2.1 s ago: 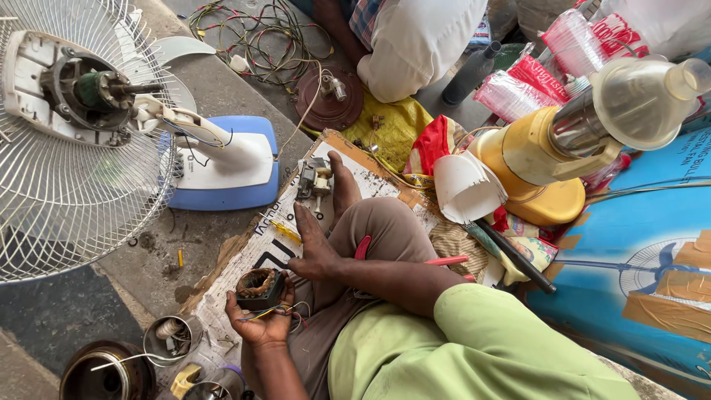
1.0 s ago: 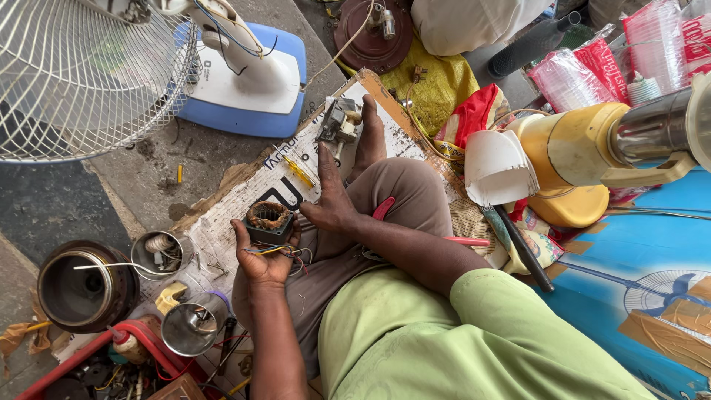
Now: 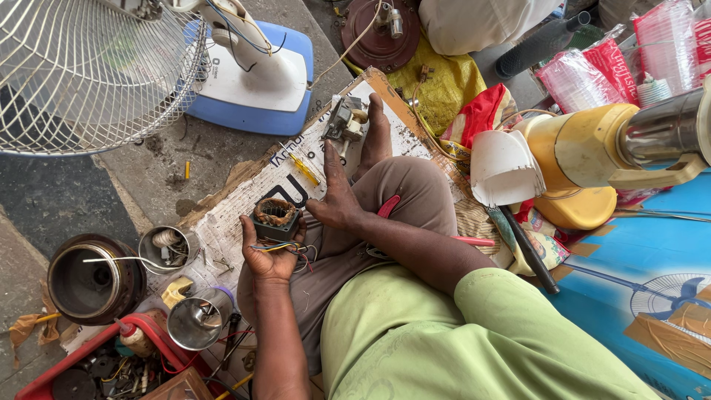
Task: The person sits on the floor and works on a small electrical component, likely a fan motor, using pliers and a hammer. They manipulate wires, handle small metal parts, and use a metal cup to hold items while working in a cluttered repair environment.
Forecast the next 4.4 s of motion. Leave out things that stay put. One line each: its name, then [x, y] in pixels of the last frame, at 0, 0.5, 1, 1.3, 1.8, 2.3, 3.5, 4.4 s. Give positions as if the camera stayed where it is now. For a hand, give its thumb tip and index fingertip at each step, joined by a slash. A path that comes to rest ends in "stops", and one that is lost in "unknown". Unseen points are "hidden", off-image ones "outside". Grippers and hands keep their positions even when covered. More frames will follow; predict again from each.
motor stator with copper windings: [277, 220] [274, 219] [277, 213] [275, 216] [270, 219] [273, 218] [273, 231] [279, 236]
left hand: [239, 218]/[268, 201] [225, 228]/[265, 202] [229, 221]/[270, 198] [229, 221]/[274, 198] [227, 224]/[273, 202] [229, 223]/[275, 200] [234, 221]/[278, 212] [240, 221]/[285, 216]
right hand: [310, 199]/[328, 137] [311, 198]/[329, 136] [317, 194]/[337, 133] [324, 189]/[336, 133] [325, 200]/[310, 163] [330, 194]/[324, 142] [336, 183]/[340, 130] [333, 182]/[335, 127]

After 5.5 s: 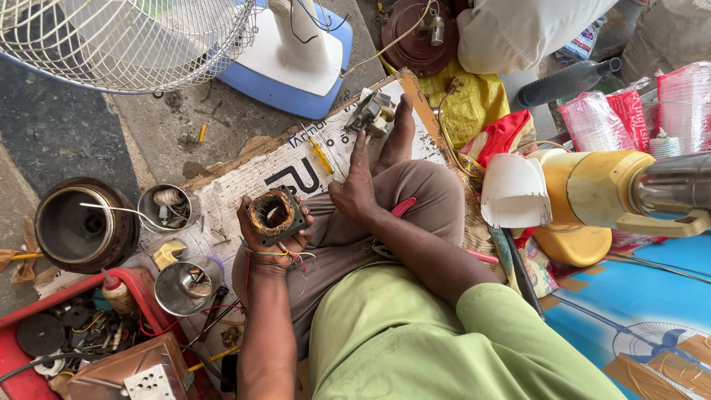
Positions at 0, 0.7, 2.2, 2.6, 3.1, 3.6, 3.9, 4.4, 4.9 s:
motor stator with copper windings: [276, 216] [274, 215] [276, 209] [276, 208] [276, 209] [276, 207] [278, 203] [284, 197] [288, 194]
left hand: [240, 199]/[290, 195] [240, 197]/[289, 195] [240, 194]/[285, 188] [240, 193]/[286, 188] [240, 194]/[288, 189] [238, 193]/[284, 187] [237, 192]/[284, 184] [241, 189]/[286, 178] [245, 191]/[286, 176]
right hand: [337, 178]/[366, 125] [332, 182]/[351, 127] [318, 189]/[314, 176] [315, 188]/[312, 174] [321, 162]/[354, 139] [311, 168]/[336, 137] [323, 154]/[349, 138] [313, 161]/[352, 125] [311, 165]/[353, 120]

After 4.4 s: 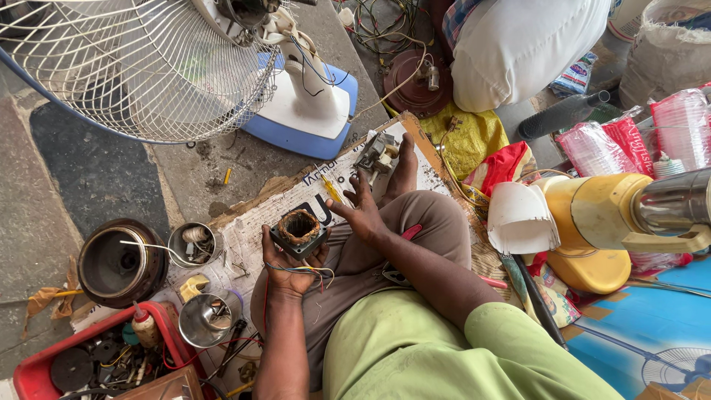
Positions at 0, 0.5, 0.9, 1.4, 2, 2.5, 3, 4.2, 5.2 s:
left hand: [261, 227]/[302, 215] [265, 228]/[301, 214] [271, 235]/[307, 215] [268, 241]/[307, 215] [270, 230]/[303, 213] [265, 231]/[298, 215] [265, 229]/[295, 215] stops
right hand: [326, 198]/[361, 165] [324, 202]/[361, 160] [339, 212]/[369, 159] [346, 207]/[381, 157] [341, 207]/[376, 155] [334, 212]/[369, 159] [334, 212]/[369, 160] [342, 208]/[376, 160] [334, 215]/[354, 166]

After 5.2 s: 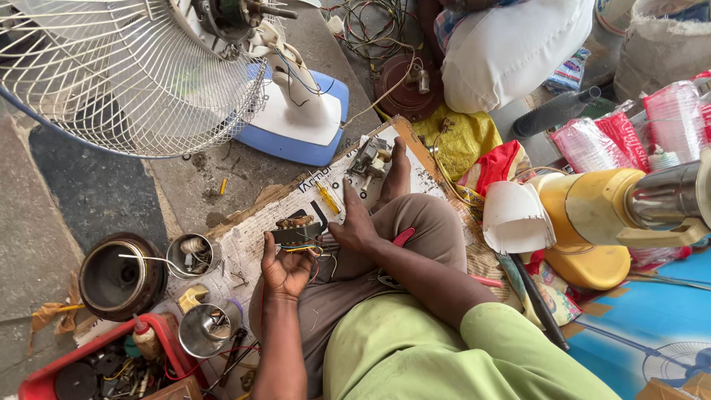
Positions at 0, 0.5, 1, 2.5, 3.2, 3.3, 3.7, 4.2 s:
motor stator with copper windings: [297, 233] [275, 217] [291, 216] [288, 209] stops
left hand: [264, 233]/[297, 223] [250, 215]/[267, 206] [265, 210]/[290, 207] [289, 219]/[292, 228] [291, 196]/[300, 203] [291, 197]/[300, 203] [289, 202]/[298, 203] [289, 199]/[303, 208]
right hand: [331, 221]/[349, 171] [335, 216]/[342, 183] [361, 181]/[362, 175] [349, 211]/[349, 197] stops

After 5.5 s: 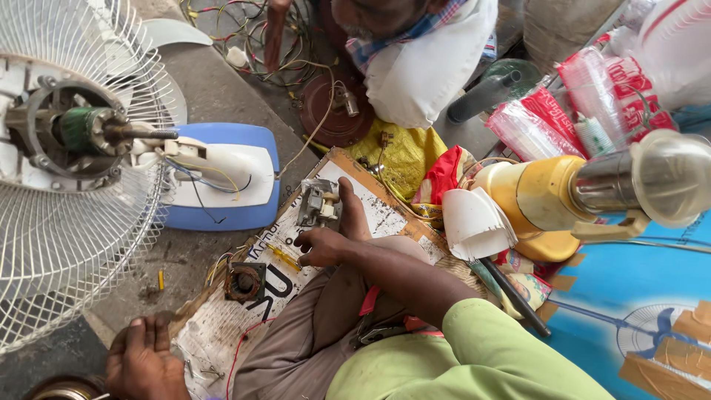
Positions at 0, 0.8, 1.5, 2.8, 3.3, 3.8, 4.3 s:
left hand: [138, 321]/[136, 324] [156, 325]/[152, 325] [186, 308]/[187, 307] [248, 272]/[264, 277] [241, 281]/[263, 277] [244, 283]/[263, 277] [255, 268]/[271, 273]
right hand: [295, 262]/[291, 241] [303, 260]/[299, 240] [306, 258]/[302, 239] [317, 238]/[307, 208] [319, 269]/[301, 229] [319, 274]/[296, 225] [316, 268]/[295, 210]

